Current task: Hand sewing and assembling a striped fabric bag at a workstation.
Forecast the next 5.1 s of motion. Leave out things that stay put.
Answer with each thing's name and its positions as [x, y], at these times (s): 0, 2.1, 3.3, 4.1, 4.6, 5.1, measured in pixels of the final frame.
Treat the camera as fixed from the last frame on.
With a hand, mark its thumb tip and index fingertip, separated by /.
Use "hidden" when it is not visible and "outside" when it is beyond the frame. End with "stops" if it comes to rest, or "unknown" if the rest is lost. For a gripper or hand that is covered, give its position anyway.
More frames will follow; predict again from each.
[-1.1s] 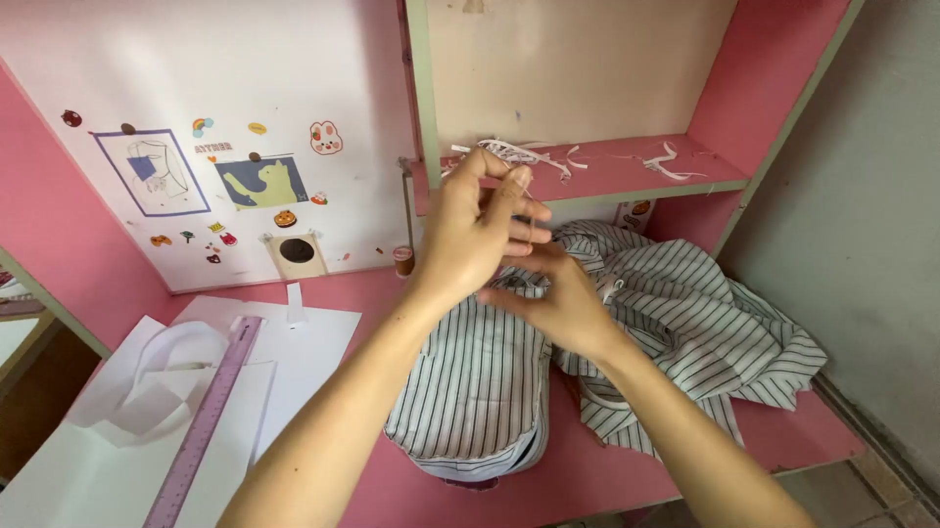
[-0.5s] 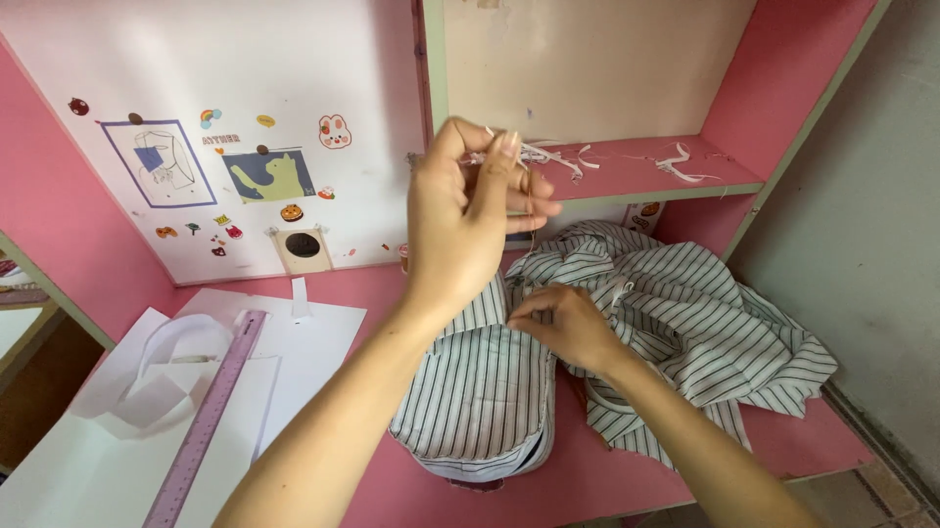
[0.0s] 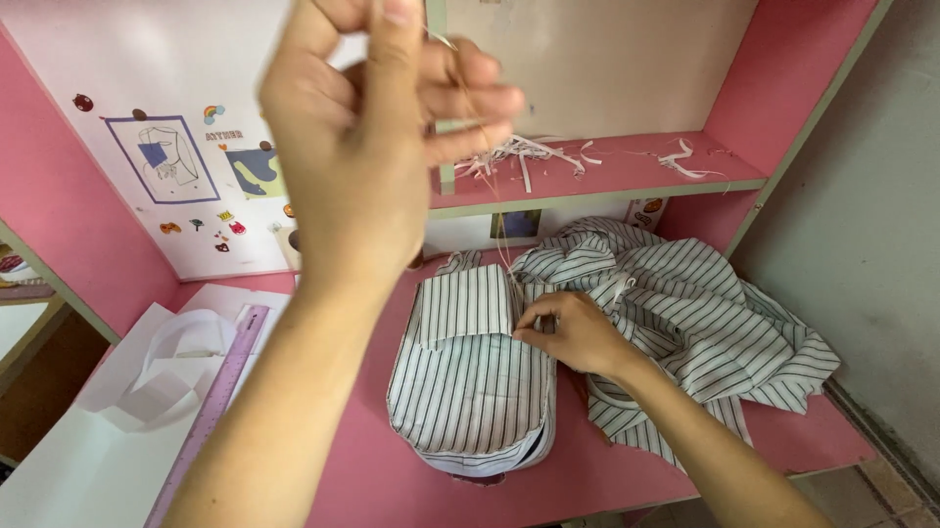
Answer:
striped fabric bag: [472, 367] [485, 340] [485, 340] [485, 340] [485, 349] [486, 352]
sewing needle with thread: [441, 40] [497, 328] [498, 316] [502, 314] [500, 327] [501, 325]
left hand: outside/[414, 23] [495, 333]/[502, 337] [488, 316]/[499, 320] [490, 318]/[499, 322] [493, 328]/[496, 335] [494, 325]/[498, 336]

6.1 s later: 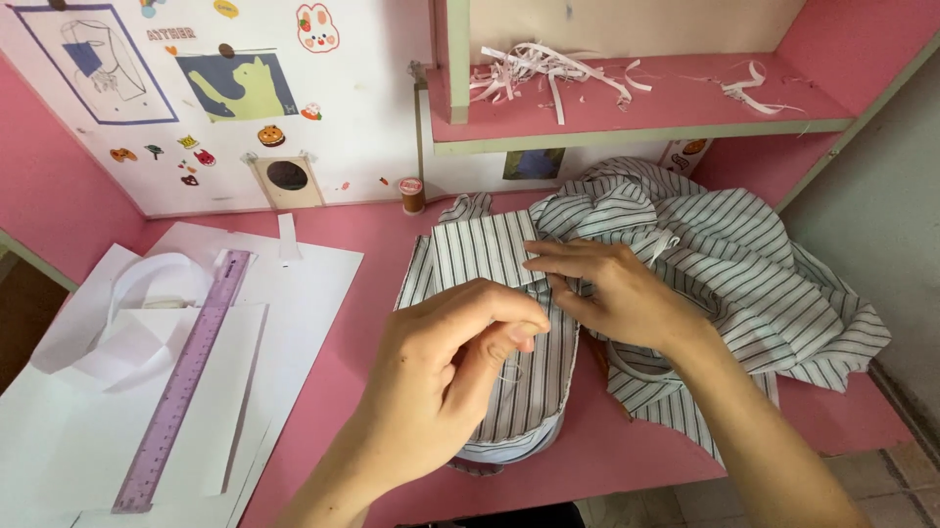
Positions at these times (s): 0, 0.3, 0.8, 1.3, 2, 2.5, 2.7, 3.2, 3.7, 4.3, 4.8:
striped fabric bag: [511, 352] [499, 349] [474, 332] [489, 346] [473, 360] [475, 357] [470, 354] [472, 358] [467, 356] [458, 357] [454, 356]
sewing needle with thread: [539, 336] [521, 303] [520, 375] [518, 375] [412, 307] hidden hidden hidden hidden [458, 397] [449, 409]
left hand: [515, 320]/[535, 335] [505, 309]/[516, 317] [512, 371]/[519, 393] [497, 368]/[512, 382] [401, 303]/[419, 309] [449, 303]/[423, 291] [438, 289]/[428, 281] [436, 279]/[431, 275] [437, 353]/[433, 349] [447, 402]/[444, 427] [441, 407]/[445, 435]
right hand: [554, 290]/[522, 267] [548, 302]/[514, 281] [529, 328]/[517, 306] [534, 337]/[515, 315] [563, 340]/[534, 303] [542, 344]/[538, 312] [535, 359]/[537, 320] [557, 315]/[541, 284] [510, 353]/[492, 352] [510, 344]/[504, 352] [508, 339]/[505, 347]

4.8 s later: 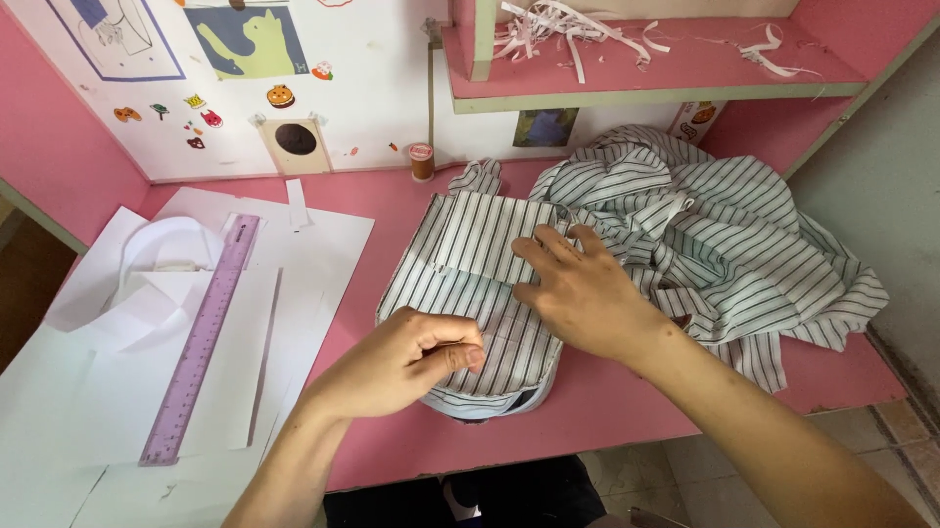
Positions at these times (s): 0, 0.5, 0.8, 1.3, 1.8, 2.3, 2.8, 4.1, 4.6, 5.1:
striped fabric bag: [482, 305] [491, 295] [489, 293] [488, 291] [480, 287] [498, 284] [488, 287] [499, 282] [507, 289] [502, 279]
sewing needle with thread: [483, 351] [465, 321] [460, 314] [458, 308] [460, 332] hidden hidden [470, 262] [539, 266] [552, 256]
left hand: [476, 349]/[480, 374] [461, 321]/[457, 355] [456, 319]/[446, 355] [459, 311]/[452, 347] [461, 327]/[461, 356] [254, 293]/[296, 312] [232, 331]/[225, 308] [466, 263]/[475, 279] [527, 268]/[539, 265] [535, 264]/[545, 264]
right hand: [533, 291]/[529, 299] [574, 299]/[526, 259] [558, 289]/[514, 271] [535, 306]/[518, 290] [539, 282]/[547, 291] [550, 267]/[559, 269] [545, 274]/[548, 276] [576, 260]/[549, 238] [573, 262]/[575, 273] [560, 270]/[560, 271]

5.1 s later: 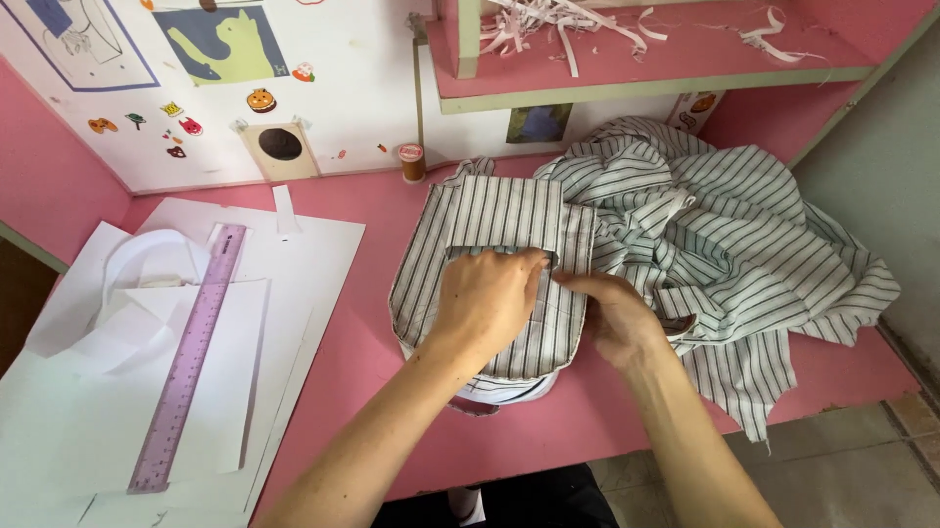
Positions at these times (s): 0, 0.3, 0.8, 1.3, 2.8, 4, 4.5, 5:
striped fabric bag: [496, 286] [496, 285] [495, 283] [496, 283] [494, 284] [460, 304] [467, 304] [460, 309]
sewing needle with thread: [548, 261] [545, 262] [549, 262] [549, 260] [551, 262] [505, 306] [499, 295] [483, 293]
left hand: [530, 270]/[541, 269] [530, 266]/[539, 266] [529, 267]/[543, 264] [520, 269]/[543, 256] [521, 268]/[542, 260] [498, 304]/[505, 309] [480, 292]/[486, 299] [471, 298]/[470, 309]
right hand: [557, 274]/[557, 274] [550, 274]/[555, 280] [550, 271]/[555, 278] [550, 271]/[552, 277] [545, 270]/[548, 279] [513, 306]/[507, 306] [543, 308]/[527, 306] [548, 306]/[537, 304]

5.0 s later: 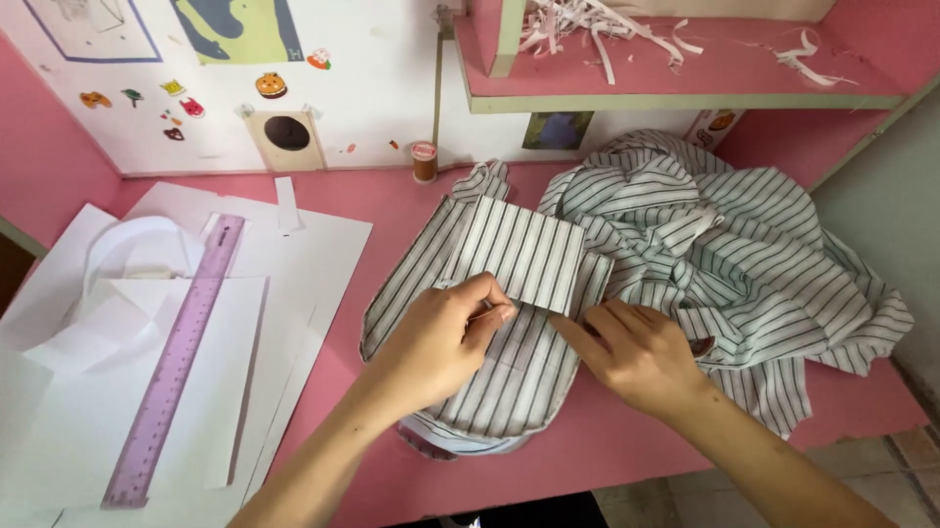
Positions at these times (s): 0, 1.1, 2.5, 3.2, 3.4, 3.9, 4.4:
striped fabric bag: [485, 323] [500, 307] [501, 300] [489, 304] stops
sewing needle with thread: [515, 308] [548, 290] [548, 290] [539, 296] [538, 297] [536, 298] [531, 290]
left hand: [503, 313]/[501, 325] [531, 289]/[540, 288] [528, 290]/[538, 292] [521, 293]/[526, 298] [519, 295]/[528, 300] [525, 293]/[528, 303] [519, 281]/[523, 287]
right hand: [577, 324]/[564, 321] [566, 314]/[569, 303] [570, 307]/[561, 300] [568, 305]/[553, 304] [571, 301]/[551, 305] [562, 307]/[550, 308] [563, 306]/[549, 302]

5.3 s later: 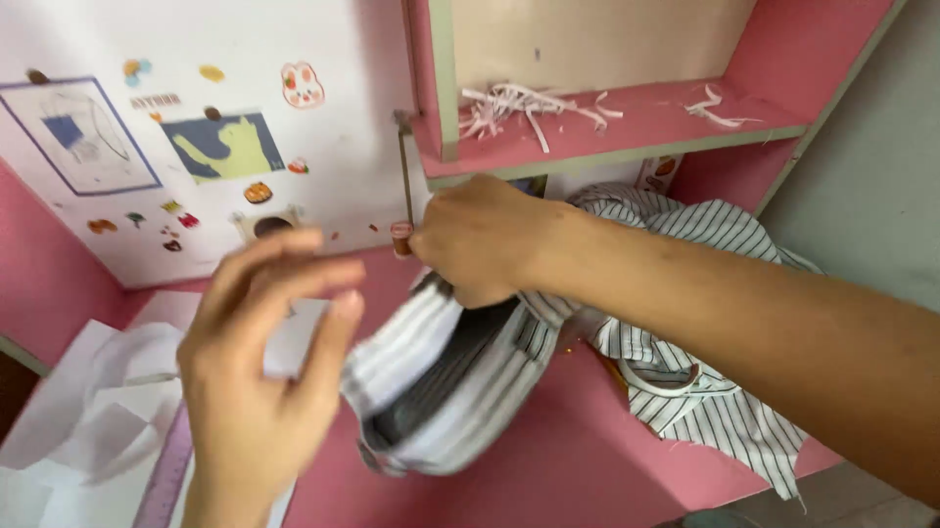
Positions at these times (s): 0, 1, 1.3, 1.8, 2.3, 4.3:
striped fabric bag: [452, 374] [462, 351] [455, 351] [462, 359] [462, 349] [533, 253]
left hand: [353, 295]/[360, 273] [447, 330]/[451, 354] [454, 335]/[457, 336] [452, 340]/[467, 353] [441, 347]/[449, 340] outside
right hand: [474, 262]/[459, 270] [474, 291]/[477, 276] [458, 291]/[488, 301] [451, 294]/[488, 309] [481, 286]/[480, 283] [569, 174]/[561, 187]

